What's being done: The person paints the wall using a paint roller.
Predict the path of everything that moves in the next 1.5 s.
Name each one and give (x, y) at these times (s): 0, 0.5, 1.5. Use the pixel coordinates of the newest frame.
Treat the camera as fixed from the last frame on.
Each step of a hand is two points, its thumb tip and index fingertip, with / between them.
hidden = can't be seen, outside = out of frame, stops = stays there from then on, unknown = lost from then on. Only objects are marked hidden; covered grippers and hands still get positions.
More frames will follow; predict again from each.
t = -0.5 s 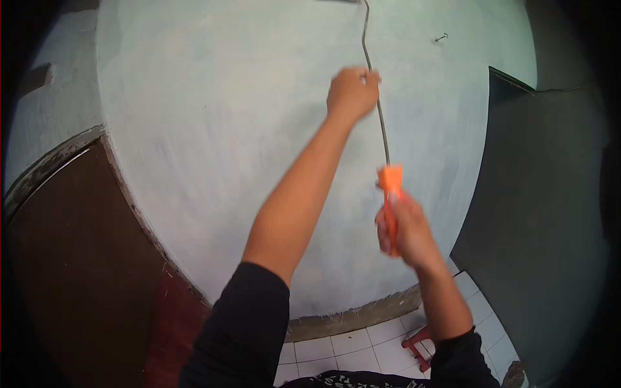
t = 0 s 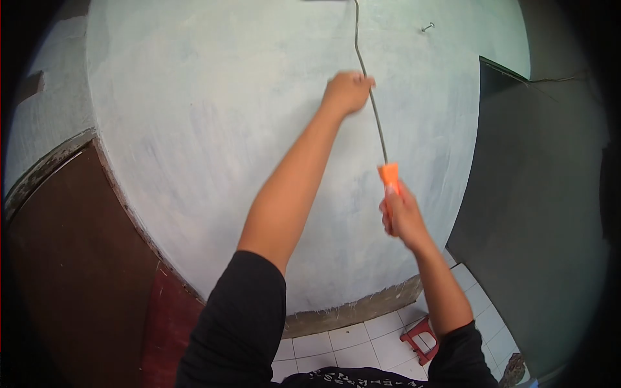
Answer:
paint roller with orange handle: (376, 112) (373, 241) (393, 291)
left hand: (373, 79)/(369, 88) (382, 258)/(382, 260) (414, 308)/(414, 308)
right hand: (389, 184)/(378, 184) (381, 318)/(379, 315) (435, 346)/(436, 346)

